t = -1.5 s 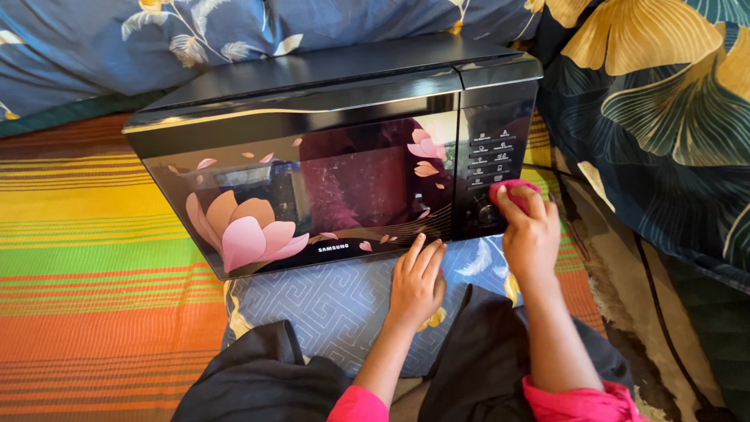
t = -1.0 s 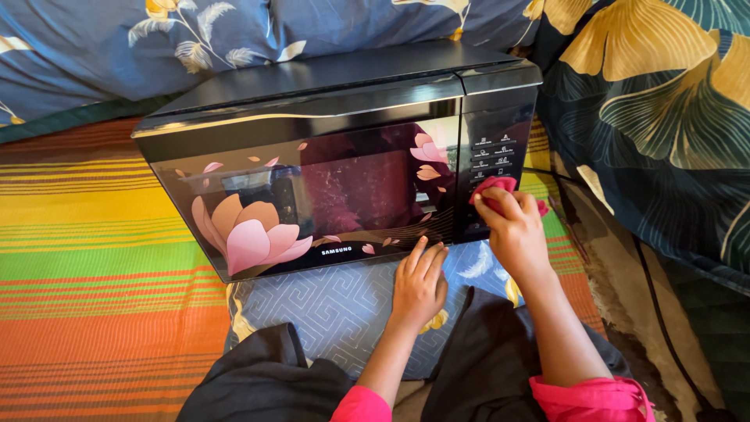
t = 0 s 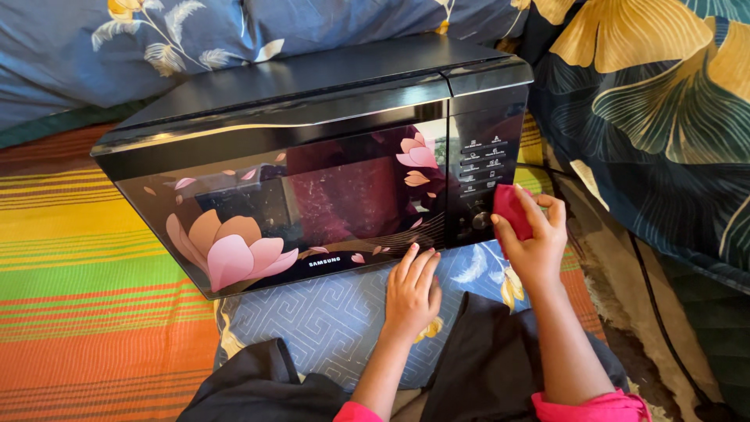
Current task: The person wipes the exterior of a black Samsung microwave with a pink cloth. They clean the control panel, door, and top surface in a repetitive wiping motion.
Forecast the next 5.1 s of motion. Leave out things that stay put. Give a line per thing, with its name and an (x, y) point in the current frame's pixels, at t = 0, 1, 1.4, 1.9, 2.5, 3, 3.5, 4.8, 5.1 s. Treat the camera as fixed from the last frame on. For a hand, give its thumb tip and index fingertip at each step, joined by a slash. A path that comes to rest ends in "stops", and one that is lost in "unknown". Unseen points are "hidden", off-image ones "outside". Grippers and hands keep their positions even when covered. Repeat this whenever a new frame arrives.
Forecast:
pink cloth: (510, 209) (511, 209) (504, 205) (506, 211) (496, 231) (509, 214) (504, 217) (479, 255) (472, 256)
right hand: (495, 217)/(519, 189) (509, 222)/(501, 194) (501, 224)/(492, 193) (504, 226)/(505, 191) (490, 243)/(506, 209) (498, 227)/(503, 194) (506, 227)/(493, 200) (482, 253)/(507, 218) (472, 257)/(495, 224)

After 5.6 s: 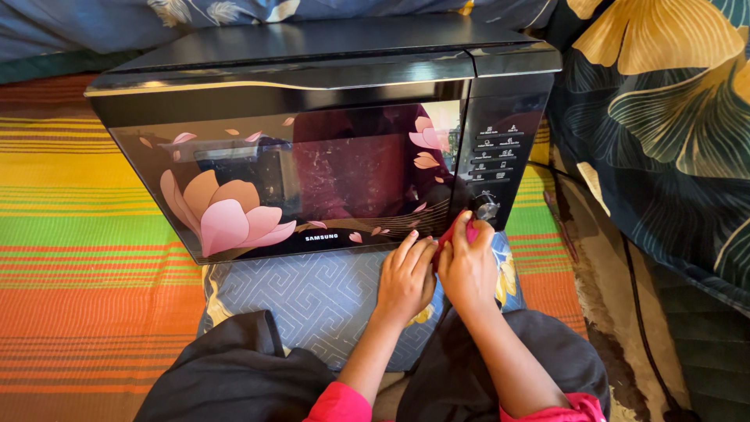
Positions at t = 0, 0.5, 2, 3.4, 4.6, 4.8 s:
pink cloth: (458, 237) (454, 242) (468, 194) (468, 200) (524, 178) (495, 185)
right hand: (448, 245)/(465, 214) (439, 257)/(452, 229) (460, 206)/(469, 172) (454, 220)/(454, 188) (486, 194)/(511, 168) (459, 205)/(477, 176)

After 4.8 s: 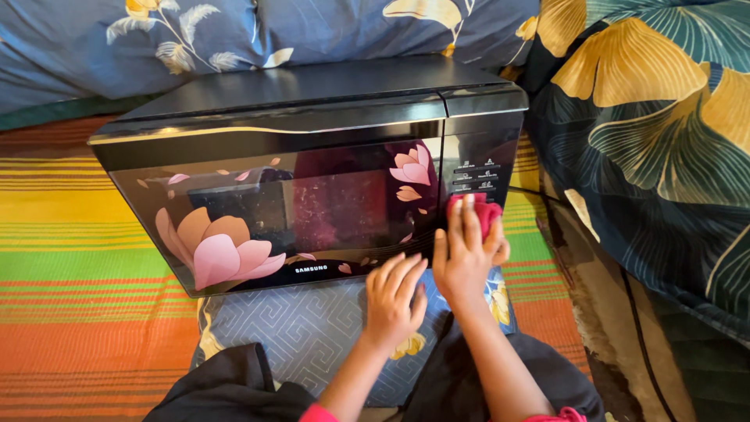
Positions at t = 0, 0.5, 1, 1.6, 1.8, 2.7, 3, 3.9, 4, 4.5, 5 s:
pink cloth: (475, 212) (456, 212) (520, 201) (457, 203) (461, 200) (468, 195) (479, 198) (479, 184) (499, 183) (477, 161) (525, 143)
left hand: (421, 285)/(422, 260) (427, 132)/(399, 76) (418, 124)/(404, 90) (413, 126)/(400, 90) (415, 128)/(398, 91) (420, 191)/(401, 102) (424, 189)/(401, 103) (420, 184)/(397, 105) (419, 183)/(398, 105) (414, 174)/(398, 107) (415, 181)/(398, 104)
right hand: (441, 232)/(457, 204) (442, 227)/(441, 204) (505, 218)/(515, 190) (440, 230)/(440, 195) (452, 229)/(443, 193) (455, 223)/(452, 185) (469, 227)/(467, 188) (470, 210)/(466, 175) (487, 210)/(488, 171) (463, 184)/(463, 152) (512, 162)/(535, 132)

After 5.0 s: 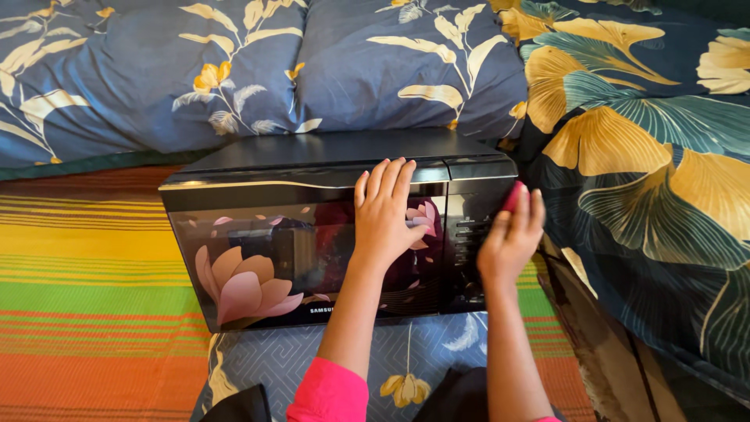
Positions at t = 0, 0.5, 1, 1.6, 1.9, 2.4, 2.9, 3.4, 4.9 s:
pink cloth: (514, 197) (444, 202) (538, 210) (488, 165) (458, 167) (370, 158) (325, 165) (285, 173) (214, 208)
left hand: (424, 224)/(412, 163) (422, 222)/(409, 163) (421, 222)/(409, 165) (425, 232)/(412, 172) (357, 284)/(344, 235) (295, 314)/(269, 278) (300, 320)/(278, 274) (296, 319)/(276, 269) (313, 317)/(296, 288)
right hand: (504, 212)/(522, 189) (428, 222)/(431, 198) (538, 212)/(547, 187) (475, 183)/(474, 160) (448, 177)/(447, 164) (354, 169)/(355, 161) (309, 173)/(313, 172) (248, 169)/(259, 170) (196, 236)/(165, 206)

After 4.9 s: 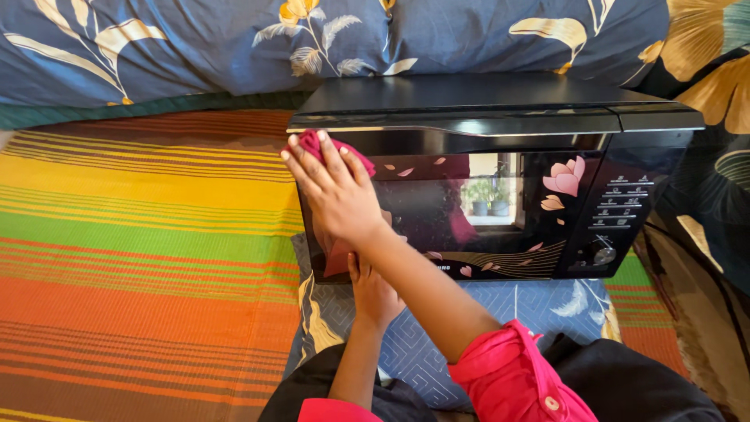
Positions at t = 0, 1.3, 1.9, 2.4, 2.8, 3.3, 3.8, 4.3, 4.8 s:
pink cloth: (336, 154) (463, 159) (565, 169) (631, 201) (568, 210) (527, 225) (526, 258) (488, 262) (426, 263)
right hand: (314, 185)/(288, 149) (423, 189)/(445, 144) (522, 195)/(556, 151) (580, 213)/(632, 182) (520, 236)/(558, 200) (525, 263)/(517, 211) (654, 230)/(629, 194) (598, 219)/(618, 190) (584, 215)/(615, 187)

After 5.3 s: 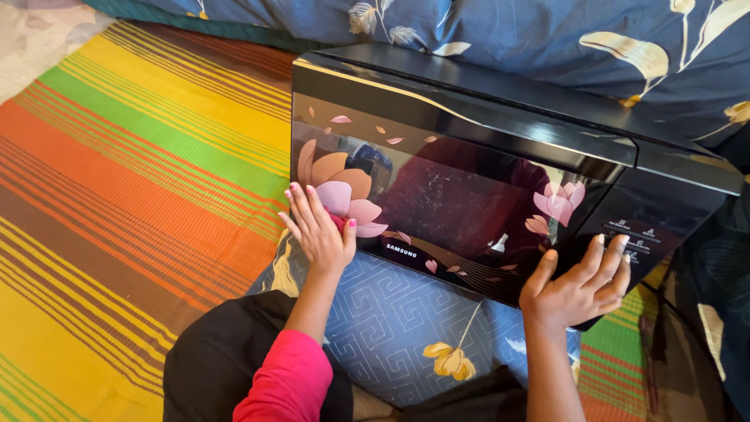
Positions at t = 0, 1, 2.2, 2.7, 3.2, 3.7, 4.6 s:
pink cloth: (332, 223) (306, 228) (402, 238) (378, 244) (326, 226) (321, 214) (396, 189)
left hand: (351, 217)/(306, 187) (333, 230)/(280, 214) (436, 257)/(435, 223) (380, 257)/(382, 227) (330, 227)/(313, 201) (343, 199)/(314, 176) (437, 214)/(413, 166)
right hand: (553, 248)/(603, 236) (462, 241)/(507, 217) (464, 248)/(500, 221) stops

